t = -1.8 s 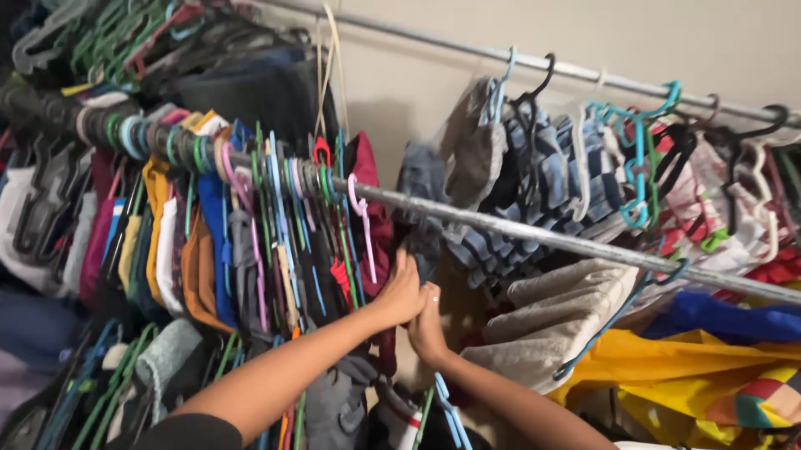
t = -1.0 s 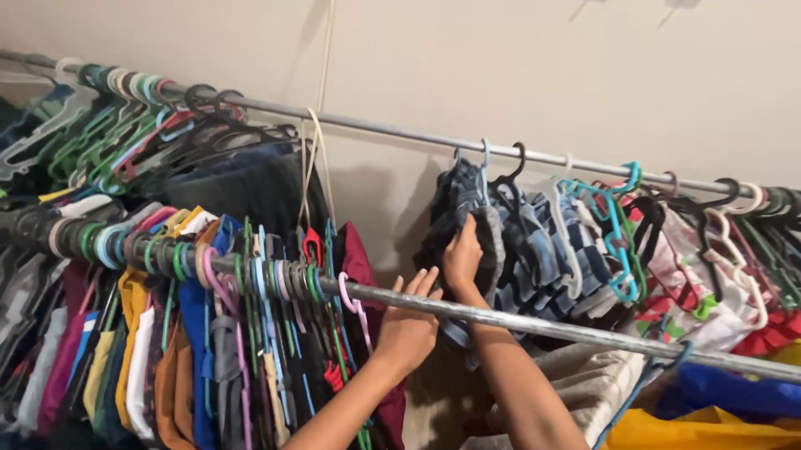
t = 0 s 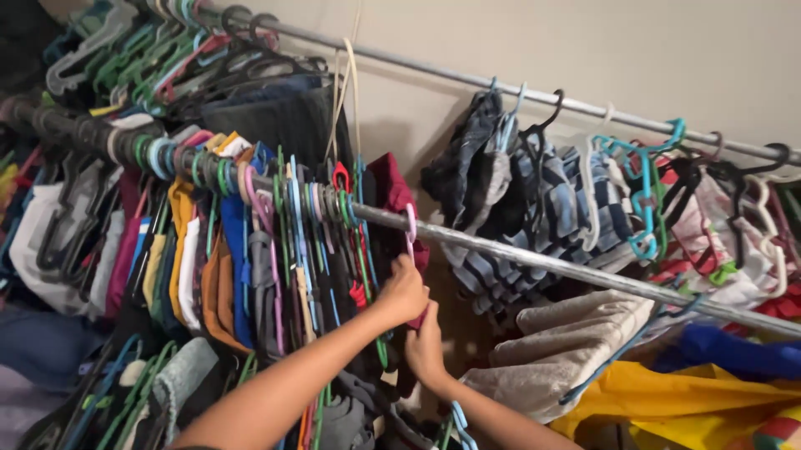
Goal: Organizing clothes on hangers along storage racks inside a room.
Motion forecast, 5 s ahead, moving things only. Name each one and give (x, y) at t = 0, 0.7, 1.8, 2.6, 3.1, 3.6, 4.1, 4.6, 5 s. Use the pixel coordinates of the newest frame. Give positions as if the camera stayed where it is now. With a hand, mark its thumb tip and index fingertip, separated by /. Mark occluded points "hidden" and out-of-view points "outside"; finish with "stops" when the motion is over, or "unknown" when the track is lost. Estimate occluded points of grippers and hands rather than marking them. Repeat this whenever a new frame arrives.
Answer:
maroon garment on pink hanger: (398, 225) (402, 209) (407, 166) stops
black garment on blue hanger: (376, 231) (376, 231) (369, 221) (373, 164) (400, 142) (368, 158) stops
red jersey on gray hanger: (350, 250) (350, 250) (350, 250) (350, 250) (350, 250) (350, 250) (335, 257) (337, 256) (341, 269)
black garment on green hanger: hidden hidden (346, 249) (346, 249) (346, 249) (352, 252) (363, 254) (360, 261) (366, 261)
left hand: (423, 284)/(407, 266) (426, 247)/(416, 232) (406, 281)/(393, 269) (409, 211)/(395, 190) (406, 203)/(399, 186) (363, 290)/(357, 278) (369, 283)/(355, 276) (378, 295)/(356, 276) (369, 312)/(354, 293)
right hand: (409, 323)/(419, 294) (423, 270)/(428, 243) (396, 310)/(399, 286) (385, 240)/(391, 217) (425, 176)/(439, 152) (359, 323)/(368, 293) (376, 311)/(382, 285) (382, 327)/(382, 310) (380, 327)/(383, 313)

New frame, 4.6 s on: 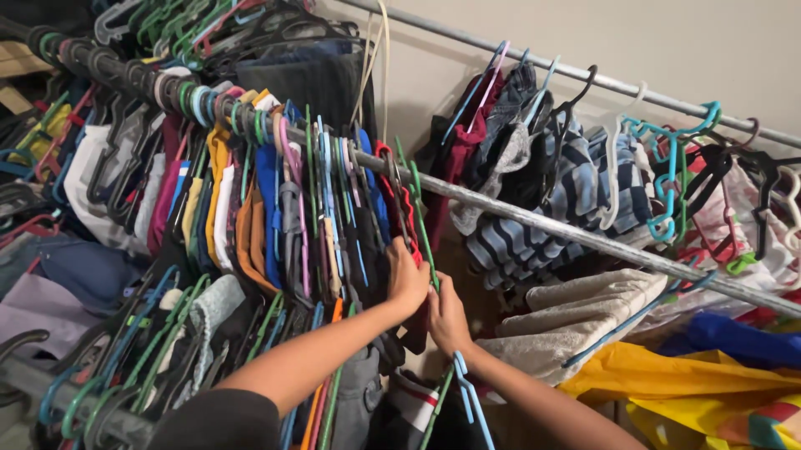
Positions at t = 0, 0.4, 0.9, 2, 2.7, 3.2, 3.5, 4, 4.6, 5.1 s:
red jersey on gray hanger: (399, 219) (404, 230) (409, 275) (420, 163) (413, 96) (406, 125) stops
white garment on wire hanger: hidden hidden hidden (422, 234) (415, 226) (423, 243) (430, 234) (432, 133) (409, 174) (423, 142)
black garment on green hanger: (421, 225) (428, 225) (437, 232) (464, 138) (438, 125) (454, 120) (464, 129) (460, 138) (464, 127) (453, 140)
left hand: (423, 262)/(403, 242) (415, 276)/(403, 258) (434, 339)/(413, 307) (410, 196)/(406, 172) (397, 111)/(397, 89) (453, 175)/(449, 170) (460, 175)/(453, 159) (444, 133)/(445, 107) (431, 149)/(427, 128) (435, 182)/(427, 159)
right hand: (429, 290)/(429, 275) (426, 290)/(431, 278) (439, 332)/(441, 320) (454, 191)/(455, 184) (440, 192)/(441, 186) (439, 183)/(449, 173) (478, 184)/(478, 185) (456, 191)/(457, 182) (468, 144)/(475, 133) (445, 191)/(450, 180)

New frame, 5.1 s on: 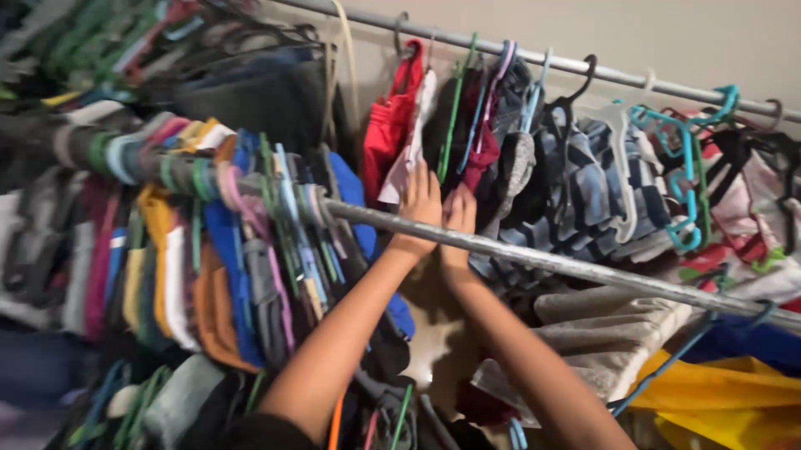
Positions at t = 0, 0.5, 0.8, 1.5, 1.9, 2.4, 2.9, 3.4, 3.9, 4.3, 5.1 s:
white garment on wire hanger: (411, 148) (409, 164) stops
royal blue shorts on black hanger: (363, 238) (364, 239) (389, 262) outside (262, 299) outside (310, 142) (307, 125) (303, 107) stops
beige shorts on blue hanger: (588, 344) (588, 344) (588, 344) (588, 344) (588, 344) (588, 344) (588, 344) (588, 344) (588, 344) (588, 344) (654, 404)
left hand: (429, 195)/(417, 168) (350, 285)/(339, 268) (359, 314)/(355, 292) (549, 388)/(543, 379) unknown
right hand: (441, 199)/(445, 186) (366, 274)/(372, 258) (397, 278)/(402, 270) outside unknown

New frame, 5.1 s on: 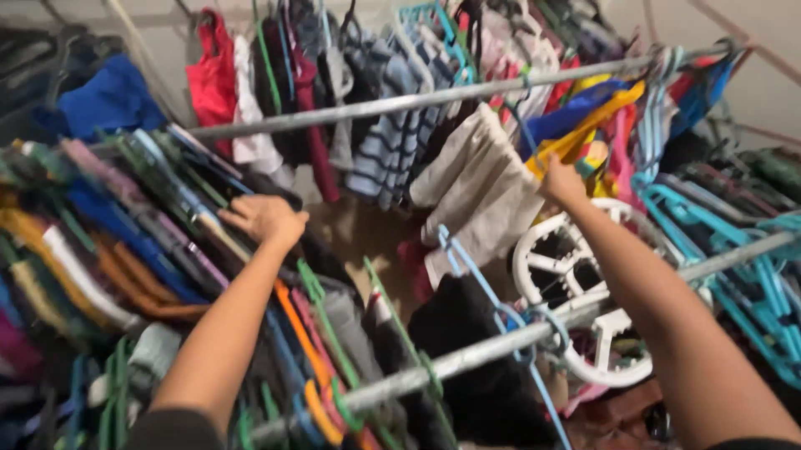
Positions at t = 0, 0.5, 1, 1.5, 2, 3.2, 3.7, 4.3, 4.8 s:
beige shorts on blue hanger: (482, 188) (496, 171) hidden hidden hidden hidden hidden hidden hidden
brown garment on blue hanger: hidden (373, 186) (497, 152) (501, 159) (488, 137) (481, 137) hidden hidden hidden
black and purple garment on lilac hanger: hidden (424, 148) (550, 123) (559, 149) (564, 138) (604, 111) stops
dark gray garment on green hanger: hidden hidden hidden hidden hidden (448, 224) (547, 139) (541, 144) (545, 164)
gray garment on light blue hanger: hidden hidden hidden hidden hidden (419, 164) (486, 167) (469, 156) (492, 160)
tan top on hanger: hidden hidden hidden hidden hidden (434, 185) (493, 187) (442, 181) (442, 181)
dark white-trimmed clothes on green and gray hangers: hidden hidden hidden hidden hidden (382, 172) (443, 162) (398, 193) (393, 211)
left hand: (307, 216)/(252, 200) (442, 198)/(403, 173) (549, 163)/(524, 151) (532, 154)/(524, 167) (495, 157)/(478, 157) (425, 169)/(394, 154) (482, 159)/(473, 155) (419, 173)/(405, 172) (403, 173)/(380, 170)
right hand: (541, 188)/(550, 154) (423, 153)/(423, 134) (522, 128)/(526, 134) (552, 132)/(556, 137) (559, 124)/(583, 90) (423, 151)/(431, 150) (547, 135)/(553, 117) (477, 151)/(472, 135) (550, 139)/(549, 123)

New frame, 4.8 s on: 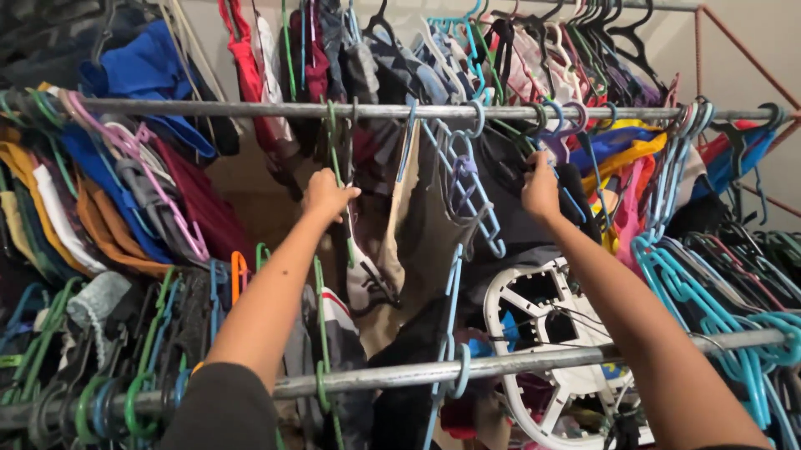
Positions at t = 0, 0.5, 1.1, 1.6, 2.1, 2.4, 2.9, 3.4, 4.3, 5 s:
dark gray garment on green hanger: (519, 200) (495, 185) stops
gray garment on light blue hanger: (466, 188) (464, 178) (438, 177) (438, 177) (438, 177) (438, 177) (438, 177) (438, 177) (438, 177) hidden
tan top on hanger: (400, 206) (413, 194) (384, 203) stops
dark white-trimmed clothes on green and gray hangers: (354, 225) (357, 192) (357, 192) (357, 192) (357, 192) (357, 192) (357, 192) (357, 192) hidden hidden
gray garment on pink hanger: (150, 194) (150, 194) (156, 189) (157, 160) (274, 146) (372, 145) (374, 150) (346, 174) stops
royal blue top on hanger: (113, 194) (113, 194) (144, 214) (167, 229) (248, 182) (331, 189) (304, 185) (297, 159) (275, 185) (275, 185)
rust brown clothes on green hangers: (110, 231) (110, 231) (110, 231) (134, 251) (218, 222) (157, 211) stops
mustard and white clothes on hangers: (44, 206) (44, 206) (44, 206) (49, 196) (176, 179) (221, 172) (171, 178) (121, 177) (117, 212) (117, 212)
brown and gray shorts on red and green hangers: hidden hidden hidden hidden hidden hidden hidden (325, 337) (325, 337) (372, 403)
dark striped-waistband shorts on green hanger: (335, 337) (335, 337) (335, 337) (335, 337) (335, 337) (335, 337) (335, 337) (335, 337) (335, 337) (430, 381)
orange hanger: (238, 281) (238, 281) (238, 281) (238, 281) (238, 281) (238, 281) (238, 281) (238, 281) (164, 421) (262, 413)
left hand: (360, 189)/(339, 182) (452, 202)/(437, 184) (127, 168)/(118, 166) (123, 208)/(58, 188) (264, 191)/(230, 172) (255, 183)/(241, 182) (209, 181)/(195, 196) (141, 175)/(127, 193) outside (365, 439)/(349, 382)
right hand: (529, 175)/(530, 157) (473, 190)/(473, 163) (243, 188)/(241, 177) (120, 190)/(157, 154) (235, 170)/(262, 151) (331, 162)/(367, 148) (327, 180)/(360, 146) (274, 186)/(275, 156) (234, 405)/(225, 389) (422, 399)/(437, 357)

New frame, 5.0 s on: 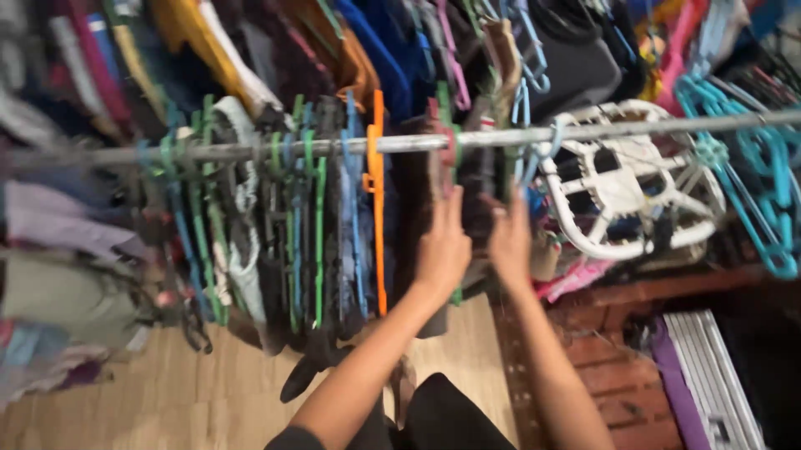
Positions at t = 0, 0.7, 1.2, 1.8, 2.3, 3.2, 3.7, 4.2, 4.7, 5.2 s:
brown and gray shorts on red and green hangers: (441, 225) (424, 226) (453, 231) stops
dark striped-waistband shorts on green hanger: (501, 200) (460, 209) (368, 245) hidden hidden hidden hidden hidden hidden hidden
orange hanger: (378, 206) (313, 198) (376, 204) stops
bunch of dark clothes on green and blue hangers: (319, 219) (206, 241) (209, 269) (35, 254) (35, 254) (260, 245) (273, 262) stops
small clothes on green and blue hangers: (194, 225) (194, 225) (194, 236) (141, 220) outside outside stops
pale blue shorts on gray hanger: (244, 212) (244, 212) (244, 212) (199, 223) (71, 234) (191, 247) (256, 261) (244, 247) (231, 231) hidden
black shorts on gray hanger: (275, 225) (275, 225) (275, 225) (275, 225) (275, 225) (301, 252) (306, 238) (298, 226) (301, 221) (190, 288)
left hand: (459, 228)/(452, 184) (252, 271)/(255, 262) (112, 272)/(64, 250) (38, 279)/outside outside (123, 295)/(105, 274) (212, 291)/(195, 278) (204, 287)/(191, 275) (193, 324)/(159, 293) unknown
right hand: (498, 208)/(514, 176) (481, 236)/(481, 209) (152, 305)/(148, 270) (94, 288)/(87, 247) outside (258, 290)/(250, 236) (210, 320)/(229, 275) (212, 332)/(208, 292) (203, 319)/(217, 288) outside

